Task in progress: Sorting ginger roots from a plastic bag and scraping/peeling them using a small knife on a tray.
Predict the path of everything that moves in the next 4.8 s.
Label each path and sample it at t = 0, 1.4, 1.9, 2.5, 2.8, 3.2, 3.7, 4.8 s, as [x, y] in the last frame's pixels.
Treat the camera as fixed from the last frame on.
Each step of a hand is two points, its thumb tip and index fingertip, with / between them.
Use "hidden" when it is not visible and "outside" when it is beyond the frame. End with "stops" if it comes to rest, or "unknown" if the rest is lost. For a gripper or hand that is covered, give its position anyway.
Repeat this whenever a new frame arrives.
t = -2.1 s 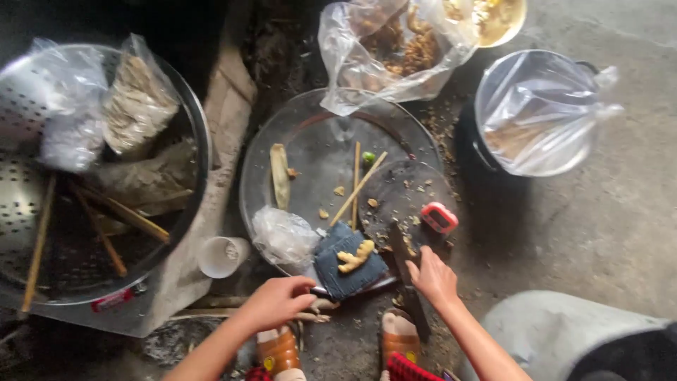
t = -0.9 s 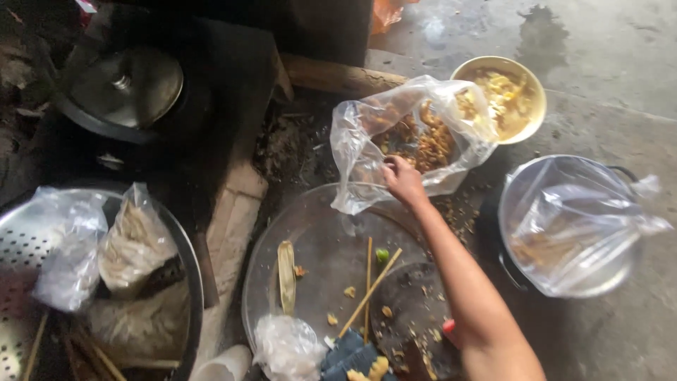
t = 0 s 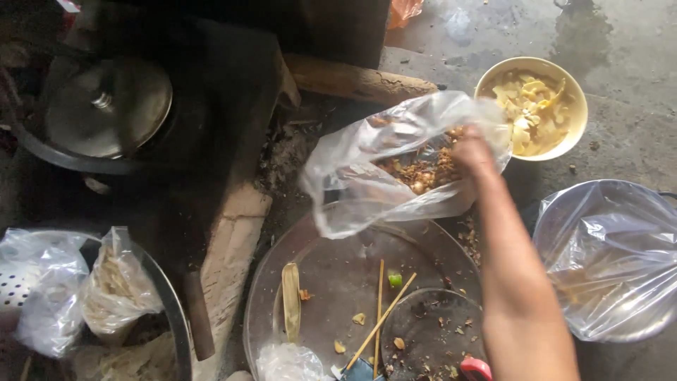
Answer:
peeled ginger piece: outside outside outside outside [381, 371] [379, 369] outside [439, 319]
knobbly ginger cluster: hidden [454, 137] [453, 255] outside outside outside outside outside
clear plastic bag of ginger: [407, 162] [420, 165] [398, 289] stops
right hand: [460, 150]/[459, 136] [467, 157]/[468, 129] [487, 283]/[471, 294] outside outside outside/[367, 380] outside outside

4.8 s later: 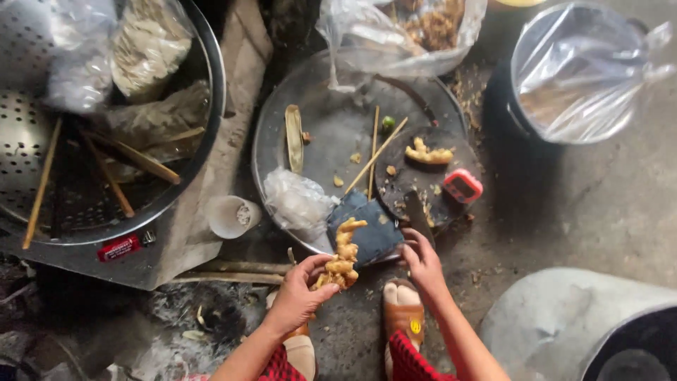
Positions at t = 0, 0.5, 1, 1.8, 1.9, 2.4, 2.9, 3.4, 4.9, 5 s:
dark-bladed knife: [420, 222] [420, 222] [420, 222] [420, 222] [420, 222] [420, 222] [429, 227] [450, 362] hidden outside
knobbly ginger cluster: [341, 261] [350, 280] [353, 278] [347, 258] [349, 259] [328, 242] [327, 244] [331, 243] stops
small ginger knob: hidden hidden hidden [377, 261] [383, 253] [355, 266] [291, 278] [356, 265] [368, 286] [361, 287]
left hand: [337, 287]/[336, 260] [341, 292]/[347, 269] [352, 292]/[359, 272] [353, 265]/[348, 257] [357, 265]/[354, 255] [363, 278]/[354, 237] [304, 273]/[297, 268] [356, 276]/[368, 253] [363, 304]/[368, 286] [358, 306]/[363, 286]
right hand: [405, 248]/[403, 233] [363, 261]/[359, 259] [366, 261]/[363, 256] [359, 264]/[362, 264] [369, 255]/[365, 253] [352, 292]/[354, 240] [411, 243]/[428, 213] [421, 279]/[403, 235] [417, 289]/[409, 258] [449, 284]/[438, 255]

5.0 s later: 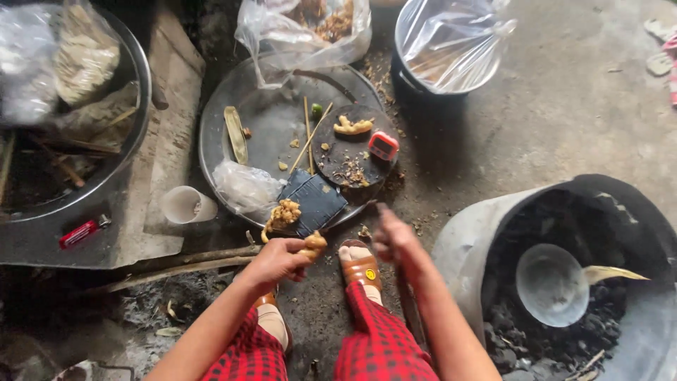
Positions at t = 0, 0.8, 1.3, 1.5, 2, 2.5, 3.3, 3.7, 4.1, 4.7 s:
dark-bladed knife: [405, 291] [401, 253] [414, 251] [399, 261] [376, 256] [399, 231] [395, 272] [387, 269] [432, 168] [387, 63]
small ginger knob: [313, 246] [329, 237] [350, 230] [342, 221] [343, 229] [328, 241] [302, 260] [292, 257] [284, 129] [273, 68]
left hand: [312, 261]/[316, 247] [325, 239]/[333, 236] [347, 235]/[352, 229] [346, 227]/[349, 217] [343, 239]/[350, 232] [334, 244]/[338, 242] [301, 266]/[307, 256] [292, 265]/[297, 252] [291, 133]/[287, 131] [277, 70]/[269, 73]
right hand: [384, 223]/[373, 205] [376, 204]/[373, 178] [385, 206]/[380, 186] [363, 230]/[363, 203] [348, 231]/[343, 213] [392, 200]/[377, 199] [360, 223]/[351, 204] [350, 227]/[348, 205] [391, 114]/[396, 101] [372, 35]/[393, 23]

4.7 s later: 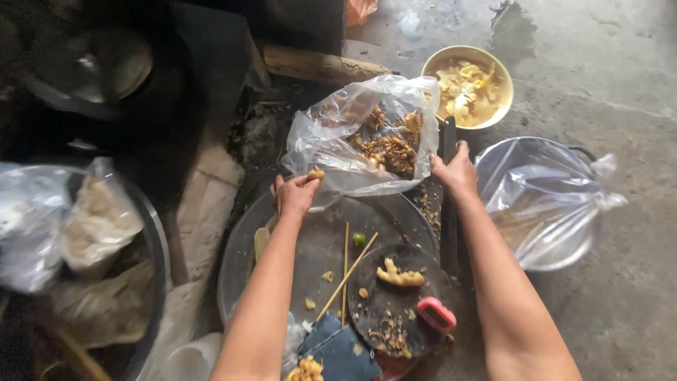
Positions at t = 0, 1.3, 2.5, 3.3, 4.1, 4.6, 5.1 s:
dark-bladed knife: [449, 196] outside hidden outside outside outside outside
small ginger knob: [315, 175] hidden outside outside outside outside outside
clear plastic bag of ginger: [368, 138] outside outside stops
left hand: [320, 181]/[310, 178] outside outside outside outside outside outside
right hand: [434, 156]/[459, 143] outside outside outside outside outside outside

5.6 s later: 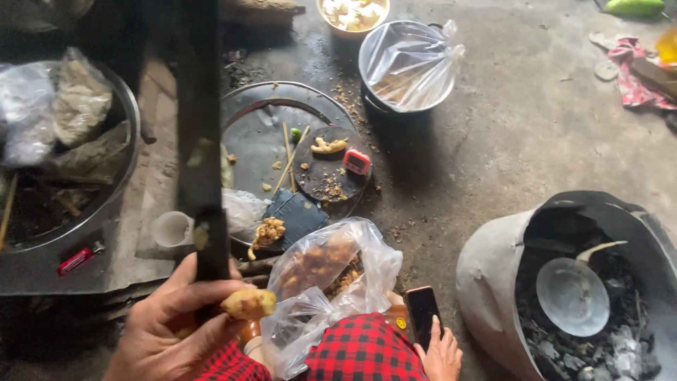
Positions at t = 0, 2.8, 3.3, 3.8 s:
black smartphone: [423, 315] outside outside outside
right hand: [414, 347]/[436, 316] outside outside outside

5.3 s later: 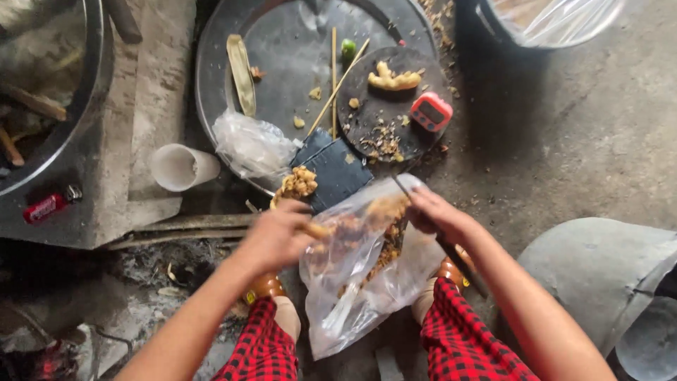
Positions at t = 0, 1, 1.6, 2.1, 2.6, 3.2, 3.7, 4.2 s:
dark-bladed knife: [442, 241] [499, 277] [481, 245] [468, 220] [456, 287] [471, 296] [434, 278] [397, 255]
small ginger knob: [316, 230] hidden hidden hidden [327, 237] [372, 235] [370, 248] [365, 224]
clear plastic bag of ginger: [365, 259] [369, 260] [371, 246] [368, 256] [365, 267] [379, 256] stops
left hand: [316, 248]/[312, 238] [315, 282]/[310, 261] [356, 232]/[355, 223] [329, 263]/[334, 250] [319, 241]/[320, 235] [369, 242]/[369, 235] [373, 263]/[377, 247] [373, 238]/[369, 233]
right hand: [411, 195]/[405, 192] [418, 262]/[420, 247] [398, 197]/[403, 181] [403, 236]/[401, 209] [393, 299]/[384, 276] [424, 256]/[409, 219] [411, 247]/[384, 233] [396, 252]/[389, 222]

